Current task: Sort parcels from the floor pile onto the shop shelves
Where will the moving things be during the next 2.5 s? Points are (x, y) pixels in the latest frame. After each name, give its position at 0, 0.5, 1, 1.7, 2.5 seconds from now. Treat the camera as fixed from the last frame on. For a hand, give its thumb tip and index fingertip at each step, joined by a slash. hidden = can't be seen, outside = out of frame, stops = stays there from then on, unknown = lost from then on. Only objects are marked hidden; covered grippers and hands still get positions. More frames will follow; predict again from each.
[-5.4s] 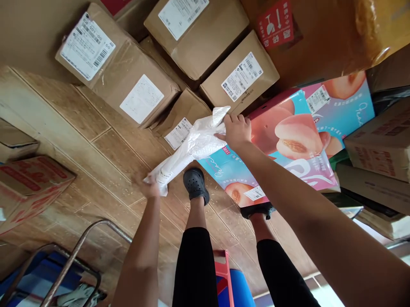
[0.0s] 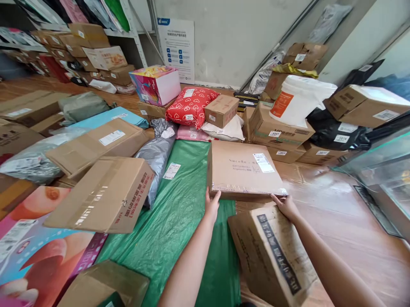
cardboard box with black stripe: (272, 253) (268, 259) hidden hidden outside
cardboard box with red lettering: (102, 194) (109, 194) (153, 207) (171, 203) (236, 248)
left hand: (220, 192)/(209, 188) (88, 202)/(63, 206) (152, 243)/(148, 240) (167, 235)/(169, 221) (243, 297)/(255, 283)
right hand: (272, 196)/(278, 198) (260, 219)/(265, 206) (216, 227)/(219, 212) (174, 216)/(199, 197) outside/(347, 291)

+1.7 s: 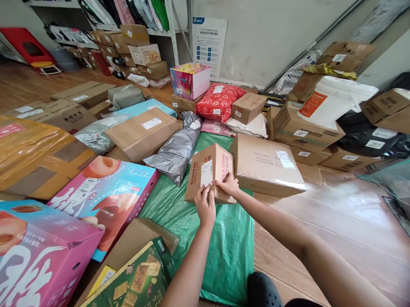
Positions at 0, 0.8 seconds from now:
cardboard box with red lettering: (210, 174) (260, 216)
left hand: (210, 194)/(209, 186) (265, 251)/(276, 242)
right hand: (211, 184)/(229, 175) (345, 268)/(358, 261)

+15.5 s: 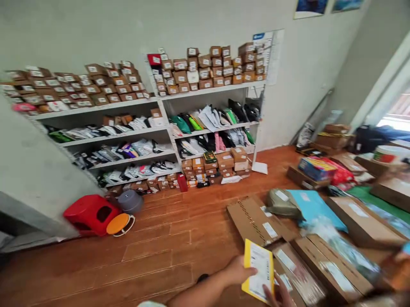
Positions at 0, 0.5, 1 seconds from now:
yellow envelope with white label: (258, 270) (144, 187) (166, 149)
left hand: (261, 274)/(261, 265) (141, 182)/(143, 191) (148, 135)/(148, 134)
right hand: (247, 276)/(253, 259) (146, 191)/(145, 187) (166, 143)/(168, 145)

